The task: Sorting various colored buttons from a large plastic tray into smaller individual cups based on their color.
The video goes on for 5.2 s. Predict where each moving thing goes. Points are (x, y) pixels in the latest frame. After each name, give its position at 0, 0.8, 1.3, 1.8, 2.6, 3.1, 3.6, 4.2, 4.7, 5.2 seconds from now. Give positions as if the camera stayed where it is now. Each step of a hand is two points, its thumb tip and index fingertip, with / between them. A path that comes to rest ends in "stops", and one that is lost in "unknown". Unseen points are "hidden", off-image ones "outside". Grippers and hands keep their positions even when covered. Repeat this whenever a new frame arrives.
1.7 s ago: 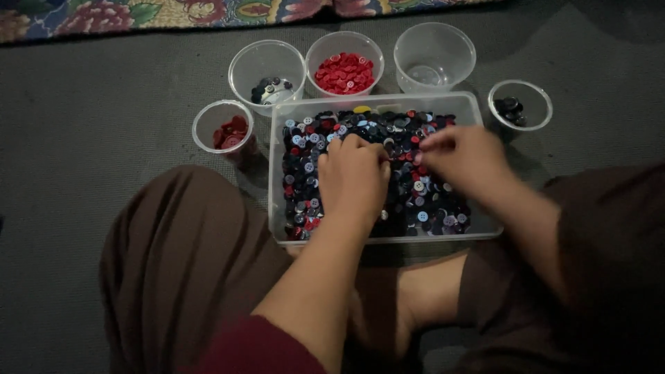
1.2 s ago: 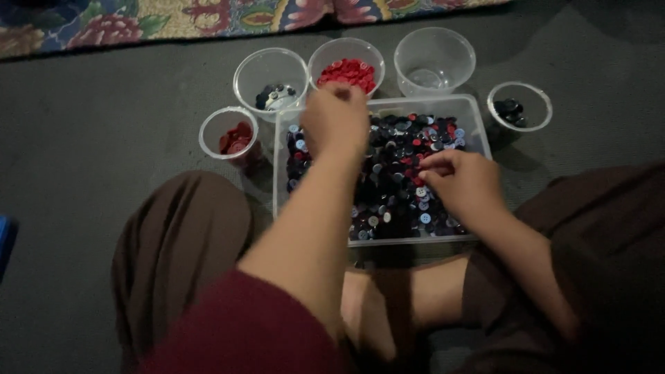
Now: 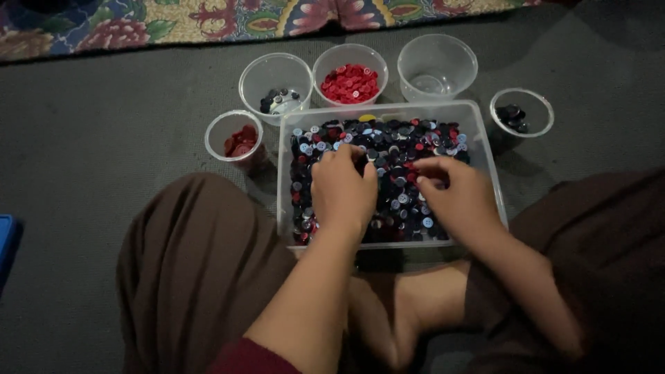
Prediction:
left hand: (369, 169)/(360, 161) (365, 198)/(368, 189) (375, 217)/(351, 190) (398, 237)/(365, 198) (352, 174)/(350, 163) (349, 200)/(347, 183) (370, 219)/(369, 209) (367, 212)/(367, 207) (359, 207)/(361, 201) (372, 194)/(368, 181)
right hand: (420, 184)/(414, 168) (421, 195)/(412, 184) (420, 209)/(421, 191) (404, 237)/(408, 207) (437, 165)/(438, 156) (432, 197)/(426, 184) (408, 203)/(403, 184) (412, 196)/(407, 189) (416, 192)/(412, 183) (418, 188)/(411, 181)

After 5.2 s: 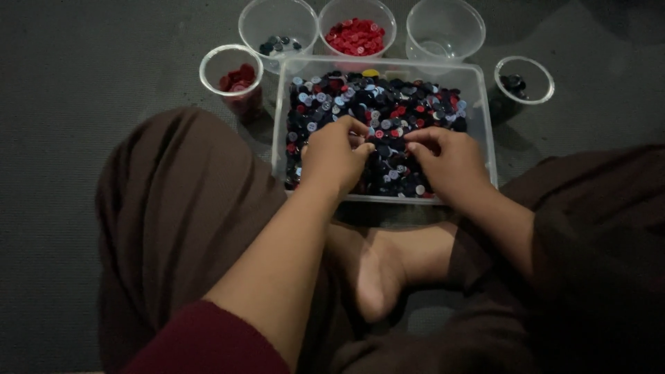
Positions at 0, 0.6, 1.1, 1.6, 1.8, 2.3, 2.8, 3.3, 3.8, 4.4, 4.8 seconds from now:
small red button: hidden hidden hidden hidden hidden hidden hidden hidden hidden (369, 136) (363, 39)
left hand: (368, 151)/(365, 138) (372, 153)/(372, 140) (366, 170)/(361, 167) (371, 177)/(358, 182) (364, 171)/(355, 173) (366, 99)/(353, 88) (400, 124)/(392, 121) (402, 116)/(389, 118) (380, 125)/(381, 120) (365, 143)/(364, 143) (365, 43)/(354, 40)
right hand: (414, 150)/(408, 143) (417, 148)/(413, 140) (425, 147)/(423, 143) (412, 47)/(409, 34) (413, 118)/(409, 106) (433, 147)/(430, 136) (422, 119)/(424, 111) (433, 128)/(432, 121) (415, 87)/(417, 86) (426, 139)/(421, 125) (421, 150)/(413, 136)

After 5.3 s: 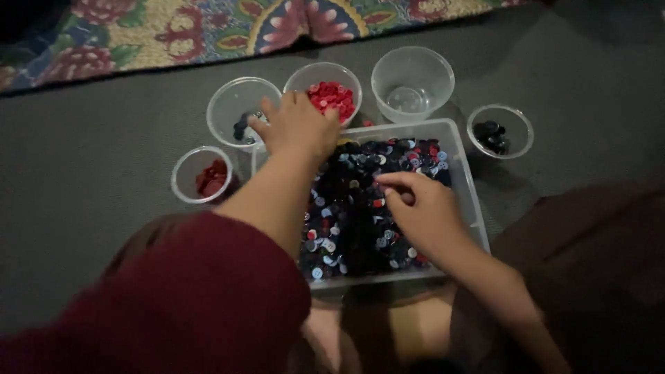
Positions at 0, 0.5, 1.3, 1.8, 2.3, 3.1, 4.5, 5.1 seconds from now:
left hand: (326, 110)/(301, 103) (324, 98)/(304, 101) (376, 264)/(357, 222) (328, 230)/(324, 212) (352, 243)/(344, 225) (357, 239)/(360, 229) (323, 219)/(311, 203) (342, 242)/(325, 216)
right hand: (391, 197)/(379, 183) (392, 189)/(378, 177) (387, 257)/(383, 224) (405, 227)/(402, 200) (404, 236)/(398, 212) (391, 237)/(388, 227) (374, 192)/(377, 191) (368, 234)/(364, 204)

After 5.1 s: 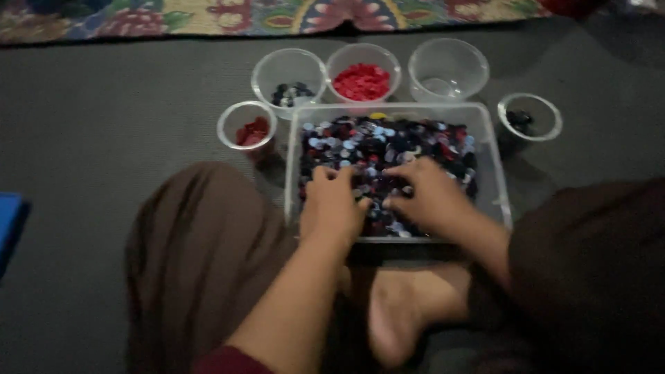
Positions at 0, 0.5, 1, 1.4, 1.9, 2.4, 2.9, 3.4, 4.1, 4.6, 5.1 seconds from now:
small red button: hidden (402, 195) (419, 171) (417, 175) (404, 185) (413, 183) (397, 166) (346, 71) hidden hidden hidden
left hand: (367, 204)/(353, 179) (366, 189)/(365, 180) (404, 195)/(399, 178) (403, 200)/(397, 184) (403, 202)/(399, 186) (394, 188)/(392, 180) (319, 90)/(295, 75) (358, 169)/(340, 143) (406, 224)/(377, 199) (403, 218)/(387, 190) (349, 170)/(353, 159)
right hand: (389, 205)/(387, 177) (408, 204)/(403, 195) (423, 183)/(421, 172) (424, 184)/(418, 172) (413, 190)/(402, 187) (420, 178)/(410, 181) (401, 160)/(409, 176) (364, 39)/(349, 71) (410, 212)/(416, 196) (388, 218)/(393, 207) (444, 185)/(437, 162)

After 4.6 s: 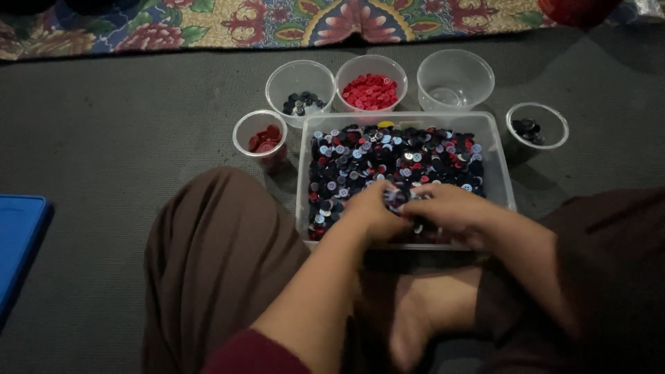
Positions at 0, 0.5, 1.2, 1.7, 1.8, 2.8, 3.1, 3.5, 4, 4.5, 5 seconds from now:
small red button: hidden hidden hidden hidden hidden (413, 202) (414, 202) (424, 203) (432, 96) hidden hidden
left hand: (410, 221)/(395, 195) (356, 174)/(360, 164) (395, 204)/(390, 193) (387, 194)/(392, 196) (393, 197)/(395, 199) (378, 138)/(380, 139) (377, 145)/(380, 149) (378, 197)/(375, 194) (388, 190)/(380, 187) (387, 117)/(381, 116) (379, 193)/(376, 189)
right hand: (395, 221)/(400, 211) (450, 189)/(444, 166) (444, 206)/(438, 193) (412, 208)/(410, 191) (415, 205)/(412, 192) (421, 209)/(415, 201) (420, 210)/(421, 203) (429, 208)/(431, 205) (435, 106)/(435, 94) (418, 208)/(416, 198) (418, 154)/(416, 149)

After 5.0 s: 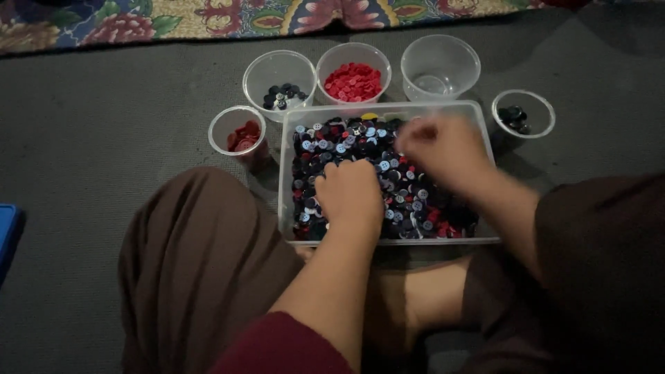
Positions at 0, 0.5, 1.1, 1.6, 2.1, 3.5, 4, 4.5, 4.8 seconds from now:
small red button: hidden hidden (382, 182) (372, 186) (351, 190) hidden hidden hidden hidden
handful of mixed buttons: hidden hidden hidden hidden hidden (392, 213) (384, 170) hidden hidden
left hand: (364, 188)/(362, 184) (381, 187)/(374, 180) (382, 194)/(380, 184) (371, 192)/(369, 185) (355, 195)/(359, 194) (380, 222)/(333, 190) (374, 175)/(352, 153) (364, 188)/(362, 184) (385, 183)/(377, 170)
right hand: (402, 147)/(400, 141) (417, 196)/(415, 183) (386, 189)/(383, 175) (404, 166)/(403, 160) (368, 127)/(370, 123) (406, 229)/(421, 205) (405, 157)/(425, 148) (428, 184)/(427, 172) (409, 184)/(406, 169)

